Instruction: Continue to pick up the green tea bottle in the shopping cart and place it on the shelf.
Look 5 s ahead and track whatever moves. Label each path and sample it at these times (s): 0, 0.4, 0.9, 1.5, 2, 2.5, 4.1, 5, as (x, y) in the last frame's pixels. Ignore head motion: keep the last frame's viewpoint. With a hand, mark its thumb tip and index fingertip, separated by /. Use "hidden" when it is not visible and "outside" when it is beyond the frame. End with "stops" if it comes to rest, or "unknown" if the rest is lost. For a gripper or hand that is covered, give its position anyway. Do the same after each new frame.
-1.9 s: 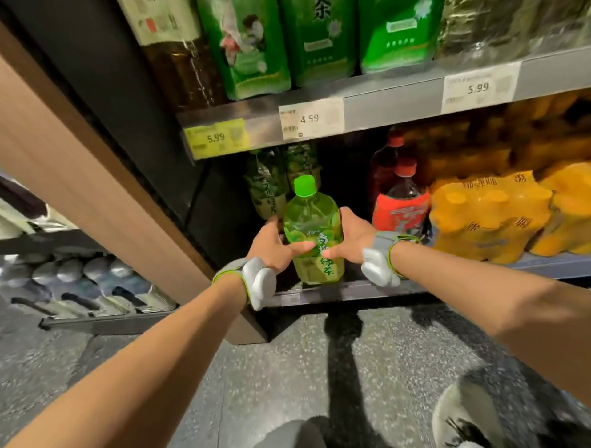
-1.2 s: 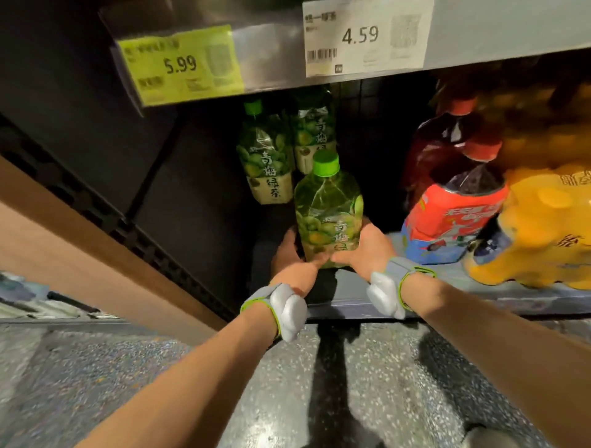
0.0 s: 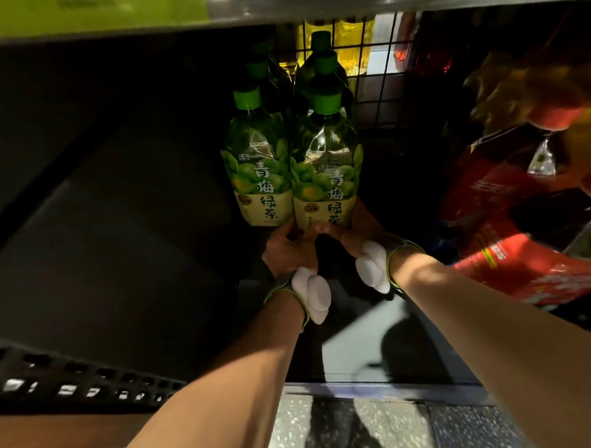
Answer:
left hand: (315, 225)/(304, 218) (312, 217)/(300, 216) (306, 244)/(295, 241) (350, 298)/(355, 296) unknown
right hand: (319, 225)/(340, 196) (315, 224)/(339, 190) (343, 235)/(351, 221) (545, 330)/(496, 293) unknown

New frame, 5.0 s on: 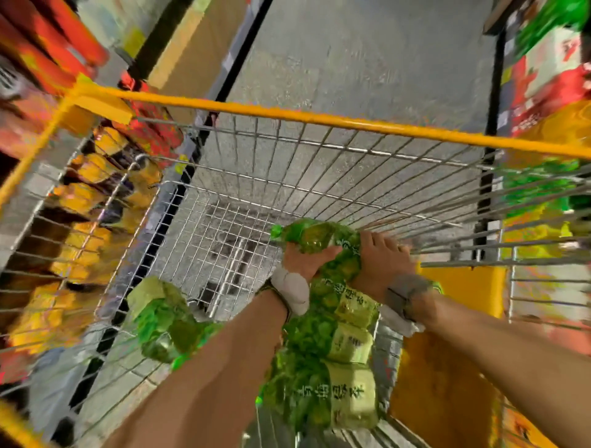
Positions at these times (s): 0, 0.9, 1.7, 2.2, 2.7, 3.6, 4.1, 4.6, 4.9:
green tea bottle with green cap: (328, 245) outside outside outside outside outside outside outside outside
left hand: (341, 244)/(312, 240) outside outside outside outside outside outside outside outside
right hand: (348, 272)/(361, 234) outside outside outside outside outside outside outside outside

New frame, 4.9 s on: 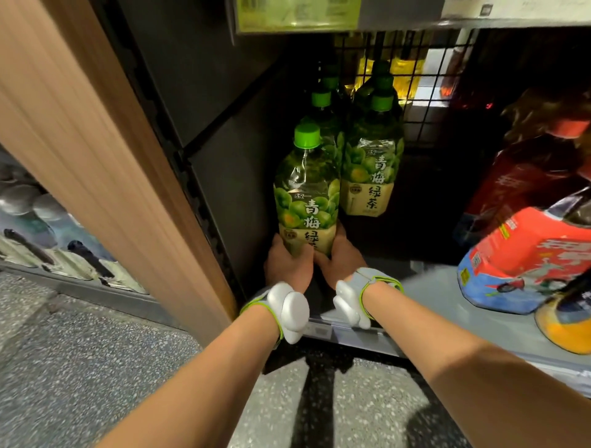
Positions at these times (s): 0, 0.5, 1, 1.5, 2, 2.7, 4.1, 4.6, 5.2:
green tea bottle with green cap: (307, 196) (309, 183) (310, 180) (320, 168) stops
left hand: (306, 246)/(291, 236) (305, 231)/(293, 233) (301, 223)/(290, 227) (322, 233)/(313, 241) outside/(522, 148) unknown
right hand: (305, 250)/(331, 214) (306, 234)/(332, 207) (318, 232)/(333, 218) (381, 241)/(379, 243) outside unknown

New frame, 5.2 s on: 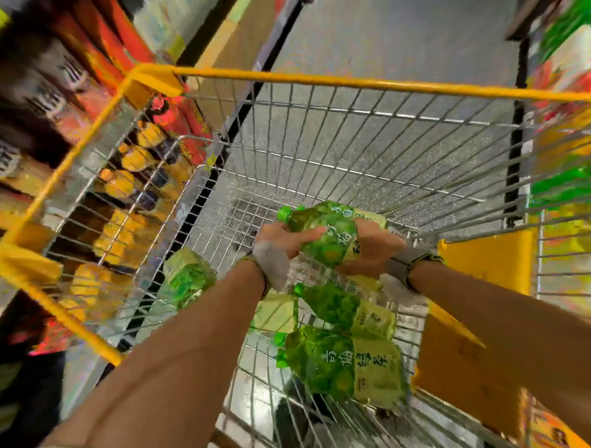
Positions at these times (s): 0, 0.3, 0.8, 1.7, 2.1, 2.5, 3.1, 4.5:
green tea bottle with green cap: (332, 240) (231, 239) hidden outside outside outside outside outside
left hand: (333, 227)/(306, 240) (248, 201)/(232, 212) outside outside outside (1, 415)/outside (7, 406)/outside (8, 406)/(10, 404)
right hand: (332, 274)/(343, 229) (261, 262)/(277, 203) outside outside outside/(31, 408) (34, 424)/(30, 389) (35, 401)/(35, 378) (25, 386)/(29, 368)

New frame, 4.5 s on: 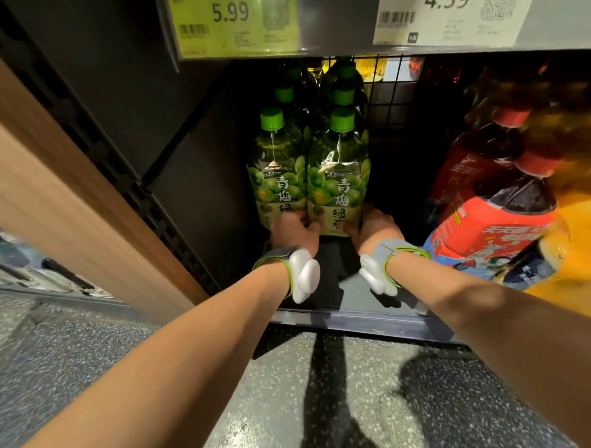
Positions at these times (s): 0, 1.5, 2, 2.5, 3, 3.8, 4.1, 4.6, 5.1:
green tea bottle with green cap: (338, 177) (345, 168) stops

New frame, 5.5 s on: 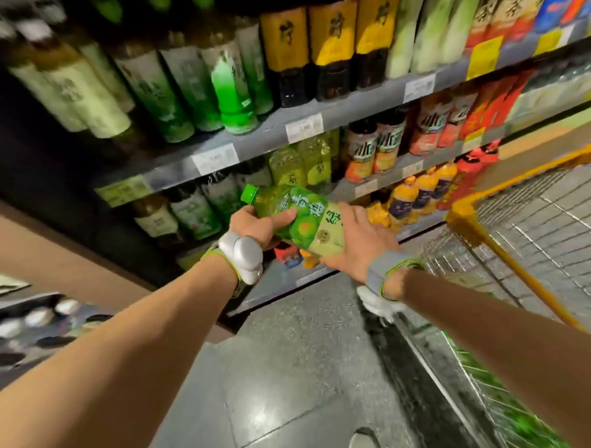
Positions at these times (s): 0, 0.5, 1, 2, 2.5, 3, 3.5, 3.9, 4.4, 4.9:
green tea bottle with green cap: (300, 218) (265, 274) (247, 287) (252, 272) (241, 278) (223, 280) (217, 277) stops
left hand: (298, 211)/(276, 208) (269, 267)/(249, 268) (250, 283)/(233, 285) (254, 273)/(236, 255) (240, 278)/(224, 265) (219, 284)/(206, 274) (215, 279)/(198, 272) (216, 281)/(200, 275) (229, 280)/(225, 273) (287, 245)/(287, 240)
right hand: (321, 257)/(339, 205) (284, 304)/(293, 262) (259, 307)/(265, 278) (258, 281)/(265, 270) (250, 285)/(254, 284) (234, 288)/(237, 276) (226, 286)/(229, 271) (232, 285)/(232, 276) (262, 272)/(263, 268) (335, 241)/(334, 244)

